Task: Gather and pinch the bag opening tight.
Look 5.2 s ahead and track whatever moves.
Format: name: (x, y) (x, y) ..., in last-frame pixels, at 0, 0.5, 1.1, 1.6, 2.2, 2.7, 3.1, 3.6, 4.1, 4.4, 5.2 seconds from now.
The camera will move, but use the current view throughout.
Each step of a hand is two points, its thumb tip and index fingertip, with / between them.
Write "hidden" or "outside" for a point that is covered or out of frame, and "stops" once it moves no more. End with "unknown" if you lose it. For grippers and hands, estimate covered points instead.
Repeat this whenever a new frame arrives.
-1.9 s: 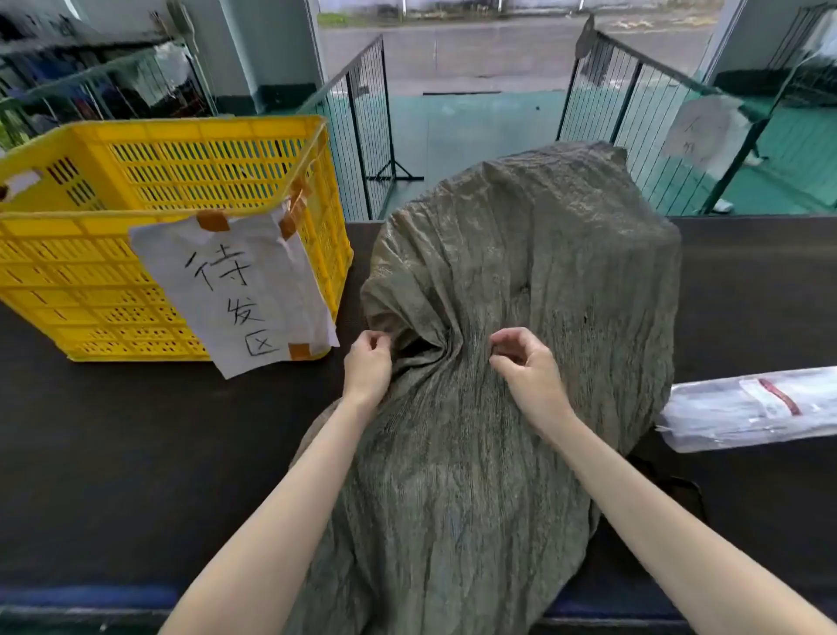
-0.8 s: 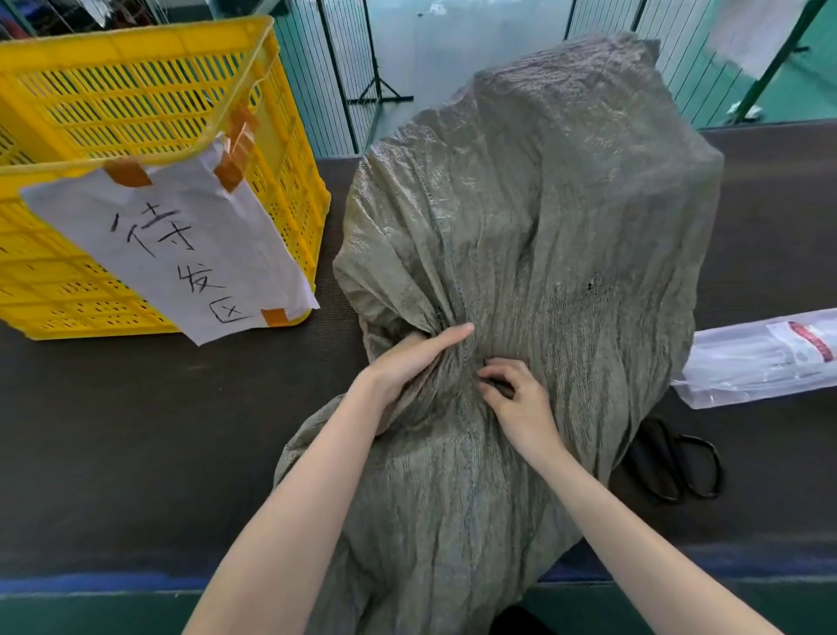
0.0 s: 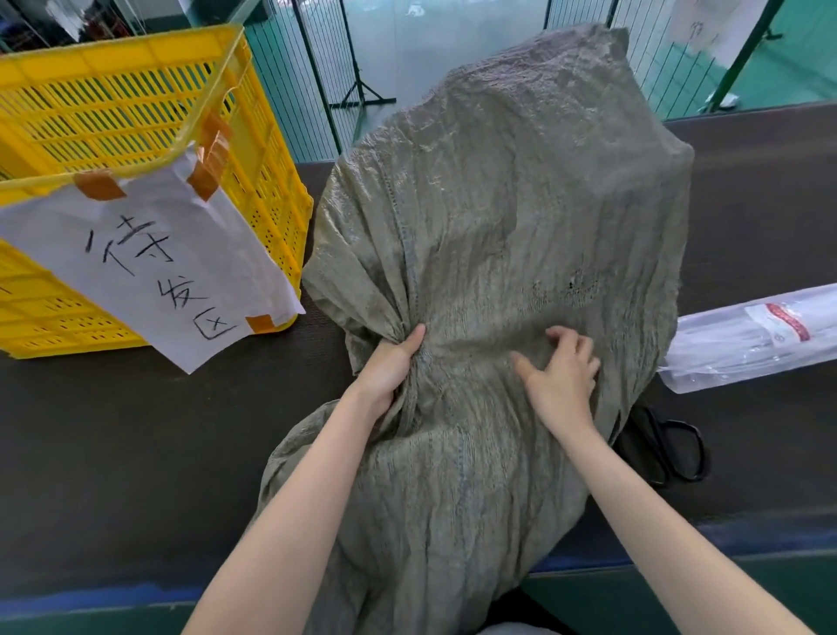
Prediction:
gray-green woven sack: (477, 321) (472, 330) (477, 334) (478, 332) (478, 342) (478, 345) (479, 347) (490, 347) (488, 334) (493, 350) (480, 345)
left hand: (426, 320)/(418, 317) (460, 342)/(450, 339) (492, 322)/(500, 345) (483, 342)/(482, 342) (489, 349)/(485, 349) (507, 347)/(497, 360) (503, 342)/(495, 348) (535, 346)/(529, 363) (524, 336)/(524, 340) (534, 359)/(534, 350) (519, 367)/(515, 349)
right hand: (514, 355)/(545, 335) (472, 364)/(479, 360) (477, 385)/(476, 381) (511, 380)/(507, 373) (517, 358)/(531, 352) (524, 369)/(532, 367) (524, 384)/(526, 370) (502, 406)/(489, 378) (532, 411)/(548, 373) (500, 435)/(505, 384) (534, 448)/(526, 417)

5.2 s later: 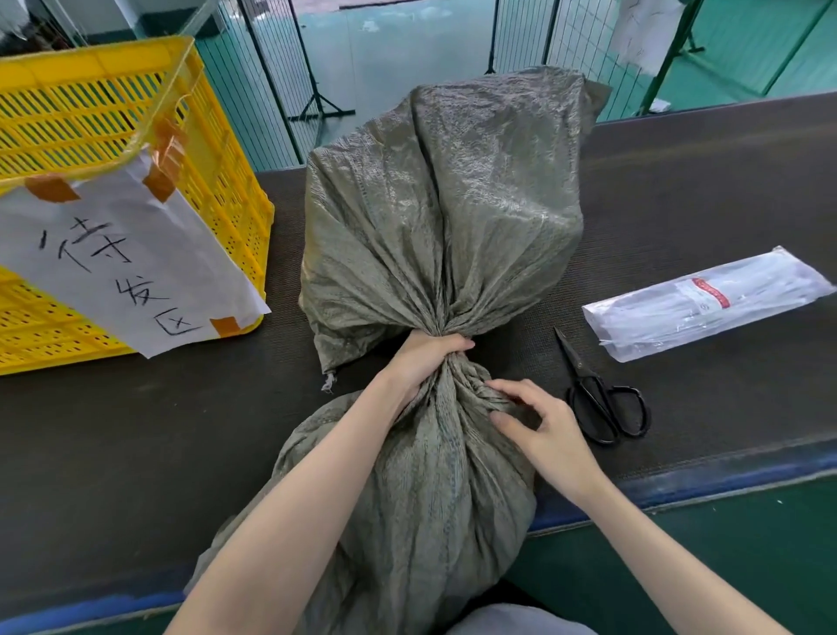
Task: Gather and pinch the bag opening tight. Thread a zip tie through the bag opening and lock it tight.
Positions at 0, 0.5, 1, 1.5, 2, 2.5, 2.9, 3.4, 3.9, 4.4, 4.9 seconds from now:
gray-green woven sack: (438, 327) (433, 332) (426, 335) (425, 334) (430, 329) (431, 330) (427, 330) (415, 332) (416, 335) (417, 336) (421, 344)
white zip tie: hidden hidden hidden (599, 320) (565, 379) (555, 364) (522, 353) (520, 364) (518, 357) (552, 381) (537, 365)
left hand: (474, 345)/(471, 329) (471, 349)/(471, 338) (472, 352)/(469, 341) (472, 352)/(467, 342) (478, 347)/(475, 345) (475, 354)/(470, 344) (468, 352)/(462, 338) (453, 349)/(447, 336) (457, 348)/(451, 338) (452, 344)/(443, 333) (368, 338)/(387, 336)
right hand: (491, 415)/(481, 387) (604, 350)/(589, 334) (617, 344)/(609, 343) (571, 331)/(573, 333) (495, 367)/(493, 366) (475, 360)/(478, 359) (495, 358)/(504, 356) (532, 368)/(531, 368) (499, 358)/(498, 356) (456, 360)/(447, 368) (456, 350)/(459, 357)

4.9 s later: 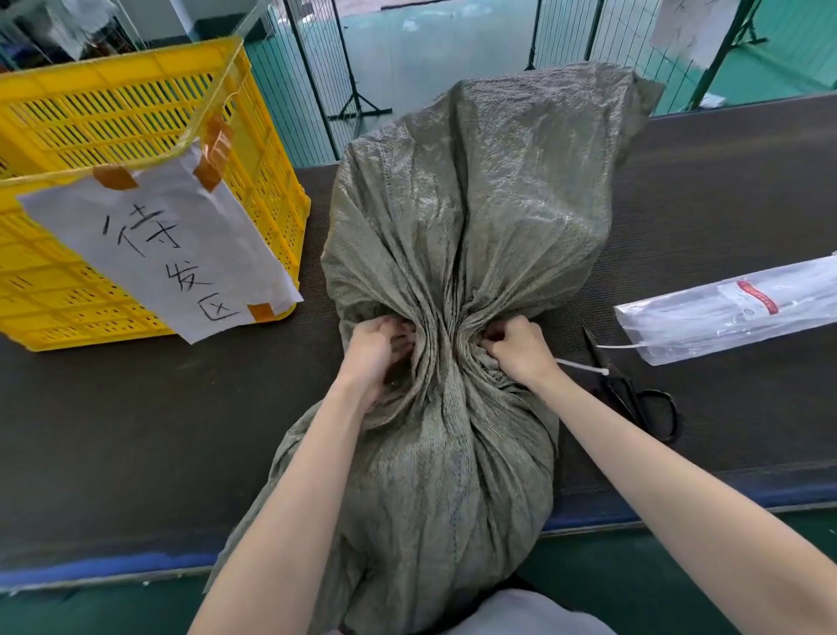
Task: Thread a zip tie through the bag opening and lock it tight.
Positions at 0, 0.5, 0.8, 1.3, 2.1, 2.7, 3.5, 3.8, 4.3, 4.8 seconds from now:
gray-green woven sack: (447, 340) (466, 322) stops
white zip tie: (562, 363) (400, 316) (537, 307) (469, 276) (473, 247) (472, 251) (469, 252) (464, 251) (460, 257) (474, 258)
left hand: (394, 327)/(412, 326) (328, 311)/(318, 305) (339, 275)/(346, 277) (420, 241)/(419, 245) (453, 243)/(455, 253) (458, 243)/(458, 255) (454, 245)/(453, 258) (457, 245)/(458, 252) (453, 255)/(456, 248) (466, 250)/(464, 253)
right hand: (481, 343)/(483, 351) (515, 332)/(534, 331) (512, 313)/(508, 310) (469, 270)/(484, 274) (489, 253)/(487, 272) (485, 253)/(485, 274) (478, 252)/(479, 274) (469, 251)/(471, 277) (479, 259)/(477, 257) (470, 258)/(471, 261)

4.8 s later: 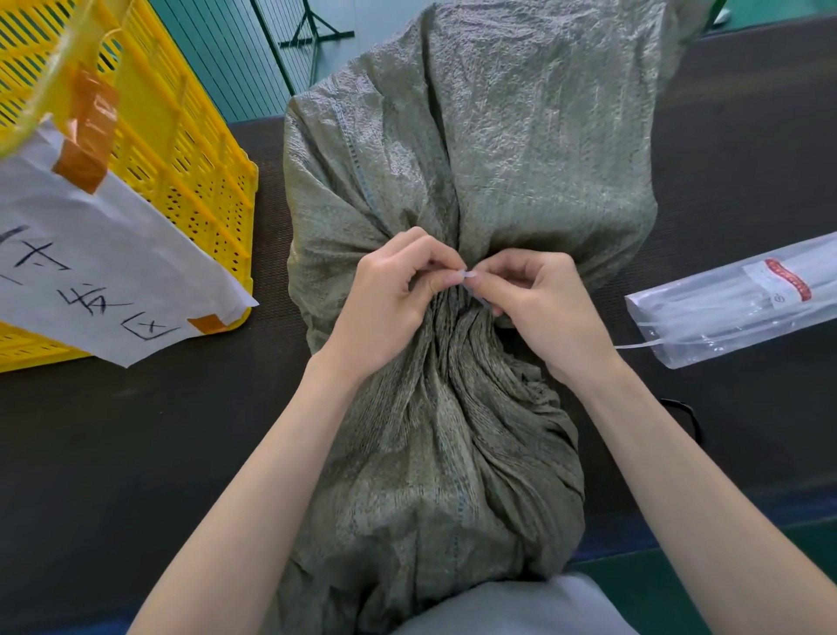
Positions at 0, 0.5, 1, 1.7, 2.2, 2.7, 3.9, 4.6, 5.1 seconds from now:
gray-green woven sack: (455, 299) (455, 299) (455, 299) (455, 299) (455, 299) (457, 297) (458, 292) (453, 309) (445, 327)
white zip tie: (467, 276) (466, 280) (448, 281) (466, 271) (464, 282) (471, 290) (472, 287) (465, 292) (468, 310)
black scissors: (680, 419) (680, 419) (680, 419) (680, 419) (680, 419) (680, 419) (680, 419) (680, 419) (651, 422)
left hand: (456, 265)/(454, 268) (455, 266)/(454, 267) (425, 274)/(426, 280) (453, 270)/(453, 270) (444, 287)/(448, 284) (457, 291)/(457, 287) (460, 304)/(460, 295) (460, 307)/(459, 308) (462, 326)/(460, 326)
right hand: (462, 276)/(465, 285) (469, 273)/(471, 283) (517, 284)/(517, 288) (505, 246)/(496, 299) (563, 264)/(562, 315) (520, 267)/(514, 318) (534, 240)/(534, 278) (602, 394)/(604, 389) (648, 445)/(665, 416)

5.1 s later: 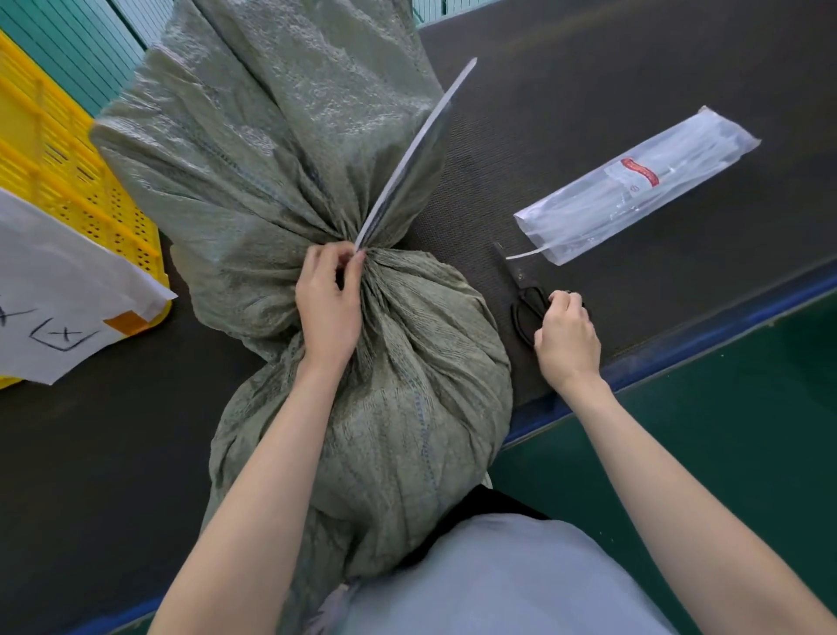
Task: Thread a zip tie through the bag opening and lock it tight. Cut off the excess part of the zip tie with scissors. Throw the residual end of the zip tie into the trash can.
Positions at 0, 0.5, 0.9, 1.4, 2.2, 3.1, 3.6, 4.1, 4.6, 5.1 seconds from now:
white zip tie: (362, 244) (332, 238) (318, 246) (312, 246) hidden (328, 243) stops
black scissors: (534, 301) (500, 278) (412, 258) (364, 230) (373, 244) (506, 277) (513, 293) (523, 300) stops
white zip tie tail piece: hidden hidden hidden hidden (201, 288) (279, 314) (306, 324) (274, 394) outside outside
left hand: (355, 255)/(355, 257) (335, 242)/(335, 249) (276, 243)/(287, 242) (238, 259)/(249, 250) (229, 273)/(240, 264) (307, 301)/(317, 298) (332, 313)/(346, 309) (309, 379)/(328, 380) (189, 631)/(202, 625) outside
right hand: (549, 331)/(557, 304) (488, 309)/(514, 288) (416, 300)/(453, 258) (382, 264)/(402, 210) (374, 259)/(419, 228) (504, 284)/(539, 289) (531, 315)/(532, 299) (437, 355)/(424, 352) (289, 573)/(275, 576) outside

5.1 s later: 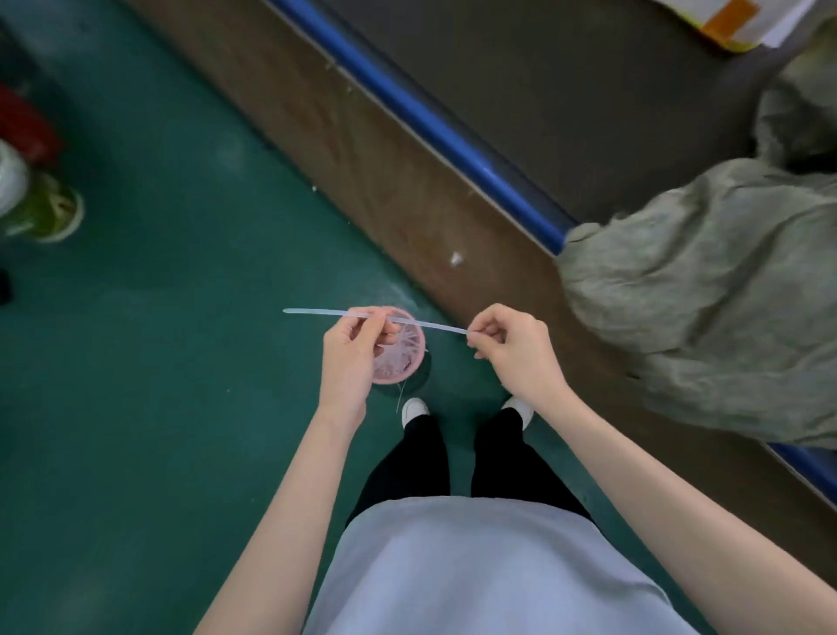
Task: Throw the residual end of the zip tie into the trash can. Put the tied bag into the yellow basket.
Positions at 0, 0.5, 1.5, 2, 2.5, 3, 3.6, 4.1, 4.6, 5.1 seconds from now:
gray-green woven sack: (732, 275) (732, 275) (732, 275) (732, 275) (732, 275) (732, 275) outside outside outside outside
white zip tie tail piece: (379, 317) (377, 334) (390, 343) hidden hidden hidden hidden hidden hidden hidden
left hand: (381, 316)/(393, 318) (328, 365)/(336, 357) (361, 372)/(367, 366) (353, 371)/(366, 362) (494, 322)/(512, 326) (831, 278)/outside (809, 303)/outside (772, 274)/(800, 186) outside (832, 176)/outside
right hand: (474, 338)/(472, 339) (422, 348)/(427, 359) (408, 349)/(406, 349) (439, 342)/(429, 338) (618, 335)/(614, 325) outside outside outside outside outside

